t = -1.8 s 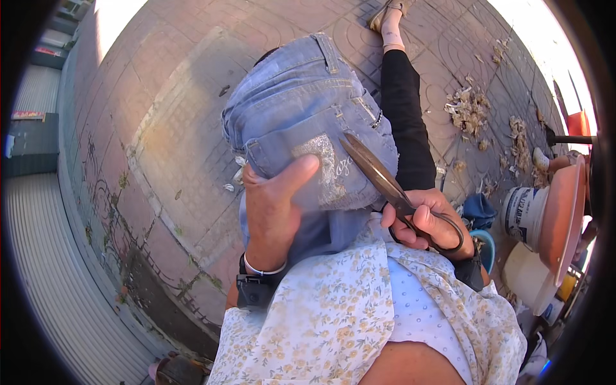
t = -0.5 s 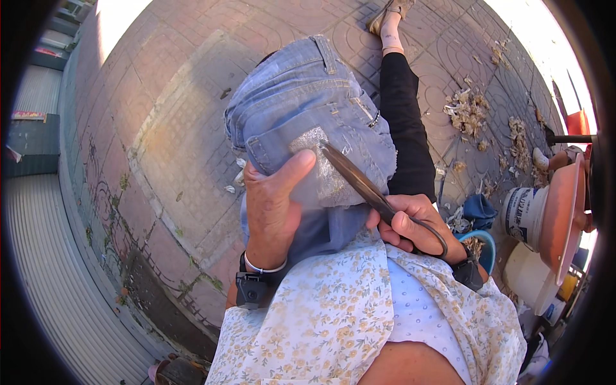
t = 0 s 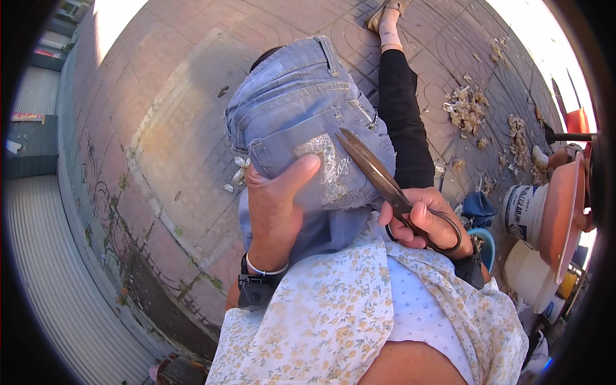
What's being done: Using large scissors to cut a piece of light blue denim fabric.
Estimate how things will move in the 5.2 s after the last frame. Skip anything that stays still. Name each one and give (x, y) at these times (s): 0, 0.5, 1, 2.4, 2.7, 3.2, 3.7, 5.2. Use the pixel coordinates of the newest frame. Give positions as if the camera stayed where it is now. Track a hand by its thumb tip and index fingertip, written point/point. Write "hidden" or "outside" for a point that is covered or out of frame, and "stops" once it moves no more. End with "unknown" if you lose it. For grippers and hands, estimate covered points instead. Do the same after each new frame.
light blue denim jeans: (308, 131) (308, 130) (309, 130) (304, 131) (308, 129) (313, 140) (320, 139) (323, 139)
large dark metal scissors: (397, 198) (394, 201) (391, 204) hidden (376, 201) (399, 180) (399, 205) (403, 203)
left hand: (315, 158)/(301, 123) (313, 161)/(293, 120) (315, 159)/(297, 120) (303, 148)/(297, 118) (307, 148)/(300, 118) (322, 164)/(318, 130) (323, 161)/(314, 123) (325, 161)/(311, 124)

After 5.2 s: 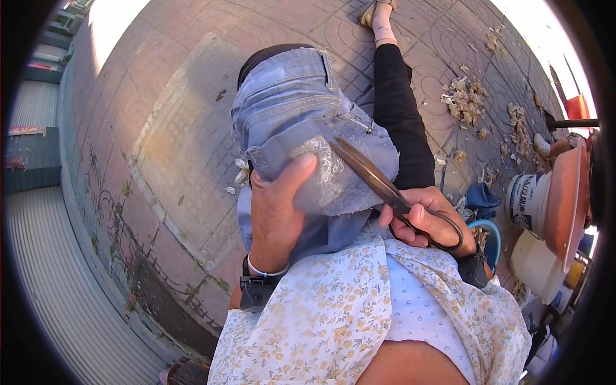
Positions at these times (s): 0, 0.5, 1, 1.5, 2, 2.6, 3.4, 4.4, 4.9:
light blue denim jeans: (311, 140) (304, 137) (252, 114) (259, 135) (255, 140) (258, 140) (262, 138) (266, 133) (268, 132)
large dark metal scissors: (396, 199) (391, 193) (342, 137) (352, 173) (348, 196) (349, 196) (346, 191) (356, 197) (338, 194)
left hand: (313, 162)/(299, 124) (295, 159)/(284, 121) (212, 142)/(214, 108) (255, 156)/(248, 128) (241, 155)/(238, 128) (239, 161)/(237, 130) (257, 159)/(247, 125) (254, 153)/(246, 121) (265, 150)/(248, 119)
right hand: (414, 201)/(386, 223) (410, 199)/(381, 219) (351, 169)/(349, 178) (364, 182)/(347, 195) (361, 206)/(345, 217) (362, 201)/(346, 220) (378, 169)/(347, 201) (372, 197)/(354, 226) (353, 189)/(331, 216)

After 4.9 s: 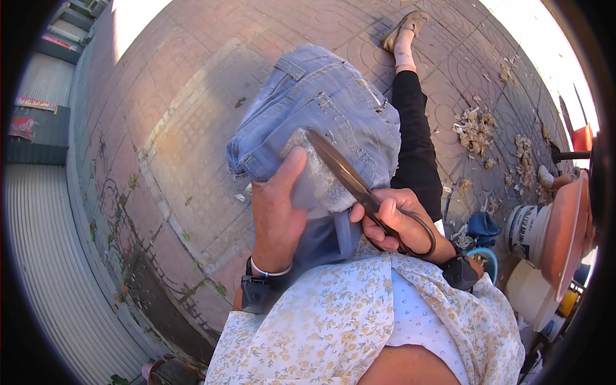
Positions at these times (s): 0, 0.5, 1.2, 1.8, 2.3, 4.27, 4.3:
light blue denim jeans: (312, 141) (312, 137) (283, 162) (287, 221) (275, 277) (352, 147) (352, 146)
large dark metal scissors: (370, 202) (401, 170) (382, 195) (475, 164) (498, 152) (413, 195) (416, 193)
left hand: (310, 157)/(293, 126) (301, 164)/(287, 130) (270, 201)/(263, 162) (246, 253)/(248, 241) (236, 293)/(243, 275) (336, 153)/(336, 133) (336, 153)/(334, 131)
right hand: (385, 199)/(358, 221) (416, 174)/(384, 187) (394, 200)/(368, 214) (471, 140)/(467, 145) (499, 139)/(487, 145) (429, 195)/(398, 207) (431, 193)/(400, 204)

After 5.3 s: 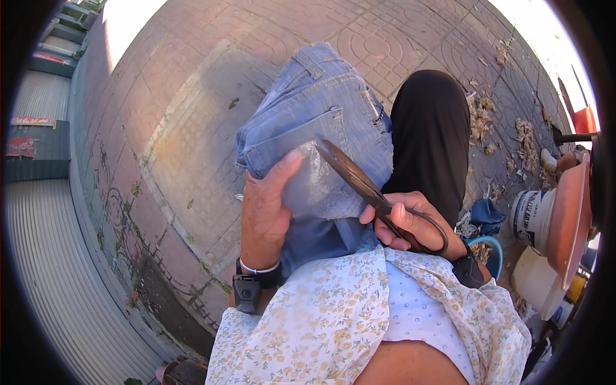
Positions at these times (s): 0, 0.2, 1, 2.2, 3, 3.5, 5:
large dark metal scissors: (378, 201) (377, 203) (474, 105) (370, 200) (378, 201) (375, 207) (374, 211)
left hand: (298, 155)/(286, 125) (302, 159)/(293, 127) (300, 166)/(296, 142) (288, 161)/(284, 133) (289, 169)/(284, 140) stops
right hand: (396, 202)/(369, 222) (394, 202)/(367, 222) (500, 109)/(436, 110) (384, 203)/(361, 222) (398, 201)/(369, 220) (392, 209)/(369, 229) (388, 212)/(369, 232)

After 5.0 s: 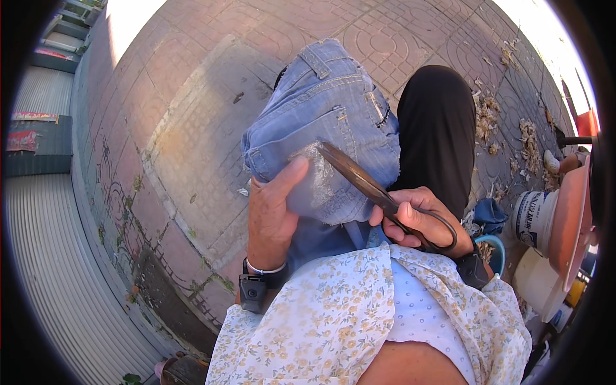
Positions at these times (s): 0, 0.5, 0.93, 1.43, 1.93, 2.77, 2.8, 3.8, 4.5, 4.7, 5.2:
large dark metal scissors: (386, 202) (387, 201) (426, 143) (391, 199) (388, 205) (415, 160) (405, 171) hidden (386, 209) (386, 210) (397, 165)
right hand: (401, 203)/(381, 224) (400, 199)/(380, 224) (463, 140)/(404, 158) (408, 199)/(381, 222) (404, 206)/(382, 228) (457, 145)/(403, 170) (444, 158)/(396, 183) unknown

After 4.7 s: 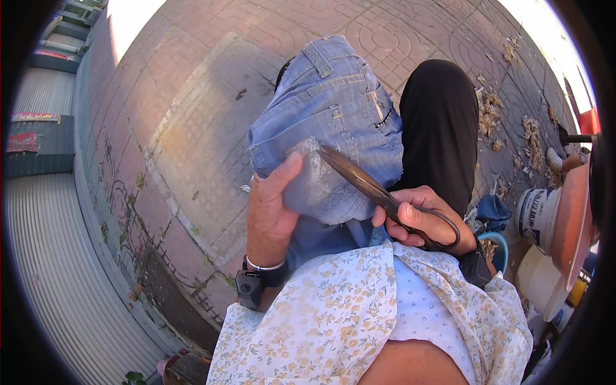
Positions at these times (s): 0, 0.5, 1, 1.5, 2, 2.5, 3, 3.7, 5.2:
large dark metal scissors: (389, 203) (399, 158) (388, 202) (387, 192) (390, 201) (388, 206) (388, 205) (393, 197) (392, 205)
right hand: (400, 203)/(383, 226) (419, 159)/(383, 185) (402, 202)/(383, 226) (404, 185)/(380, 212) (405, 199)/(382, 225) (402, 203)/(382, 230) (402, 201)/(380, 229) (412, 193)/(383, 219) (410, 202)/(385, 227)

